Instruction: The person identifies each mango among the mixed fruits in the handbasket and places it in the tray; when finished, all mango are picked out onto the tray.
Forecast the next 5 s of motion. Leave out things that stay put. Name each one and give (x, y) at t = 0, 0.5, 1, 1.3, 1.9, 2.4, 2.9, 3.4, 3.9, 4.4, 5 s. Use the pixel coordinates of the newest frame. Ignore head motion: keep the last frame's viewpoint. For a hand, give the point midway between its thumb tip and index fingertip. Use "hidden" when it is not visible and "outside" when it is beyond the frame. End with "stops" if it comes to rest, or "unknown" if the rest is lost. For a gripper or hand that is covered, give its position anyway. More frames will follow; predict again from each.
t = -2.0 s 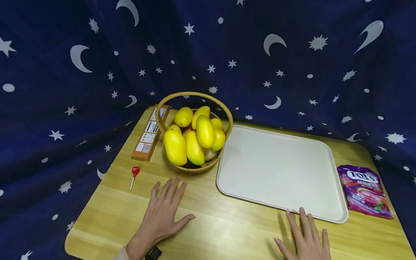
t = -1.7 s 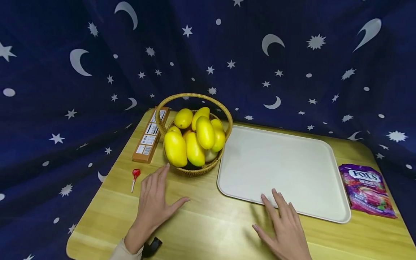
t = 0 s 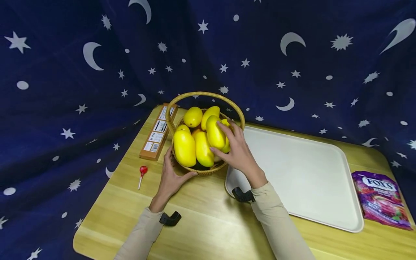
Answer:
yellow mango: (215, 131) (213, 132) (212, 133) (216, 136) (227, 147) (238, 153) (252, 154) (254, 146) (253, 143) (251, 143) (247, 143)
right hand: (218, 137) (215, 138) (213, 141) (216, 144) (229, 155) (241, 162) (255, 162) (256, 151) (254, 147) (251, 147) (251, 147)

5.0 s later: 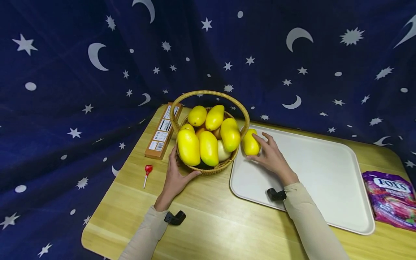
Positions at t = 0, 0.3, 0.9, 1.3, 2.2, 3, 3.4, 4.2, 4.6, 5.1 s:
yellow mango: (209, 149) (209, 149) (209, 149) (208, 149) (209, 152) (227, 155) (247, 156) (275, 148) (275, 144) (274, 144)
right hand: (256, 146) (255, 147) (210, 158) (206, 156) (209, 160) (227, 165) (248, 166) (277, 153) (277, 148) (275, 147)

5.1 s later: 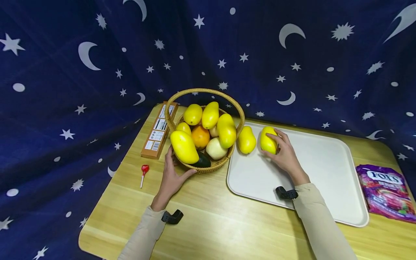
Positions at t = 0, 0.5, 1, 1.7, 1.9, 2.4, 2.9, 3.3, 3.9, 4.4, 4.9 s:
yellow mango: (227, 131) (227, 131) (227, 131) (227, 131) (227, 131) (225, 129) (223, 130) (220, 134) (222, 138) (231, 146) (242, 166)
right hand: (271, 144) (272, 144) (273, 144) (256, 145) (238, 149) (219, 145) (222, 139) (218, 143) (223, 144) (231, 152) (244, 174)

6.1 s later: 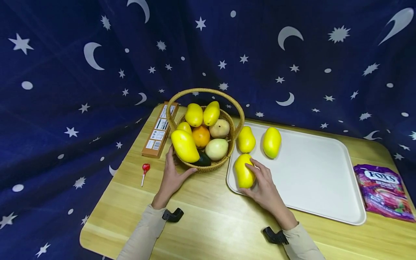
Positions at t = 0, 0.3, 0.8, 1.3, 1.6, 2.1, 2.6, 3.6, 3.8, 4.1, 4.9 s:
yellow mango: (185, 147) (185, 147) (185, 147) (185, 147) (185, 147) (185, 146) (196, 145) (235, 152) (246, 157) (262, 164) (270, 175)
right hand: (247, 180) (248, 180) (248, 175) (213, 158) (196, 148) (187, 150) (199, 150) (240, 158) (252, 162) (269, 169) (278, 178)

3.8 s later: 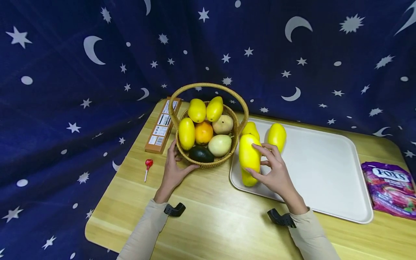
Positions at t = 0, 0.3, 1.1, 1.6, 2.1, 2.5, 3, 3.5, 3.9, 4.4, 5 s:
yellow mango: (250, 154) (266, 161) (274, 173) (274, 173) (277, 174) stops
right hand: (256, 160) (273, 167) (282, 175) (283, 174) (284, 175) (277, 168) (242, 152) (217, 121) (214, 109) (212, 108) (214, 113)

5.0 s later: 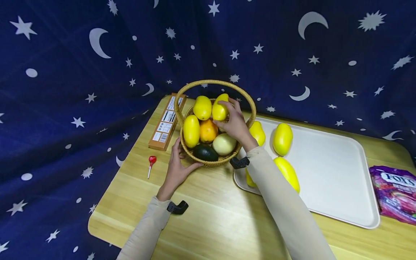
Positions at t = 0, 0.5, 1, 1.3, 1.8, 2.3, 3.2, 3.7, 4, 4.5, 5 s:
yellow mango: (220, 107) (223, 113) (228, 124) (233, 134) (243, 141) (264, 153) (301, 143) (307, 146) stops
right hand: (220, 111) (224, 119) (230, 133) (238, 143) (248, 154) (270, 166) (307, 153) (313, 151) (315, 151) (316, 152) (308, 149)

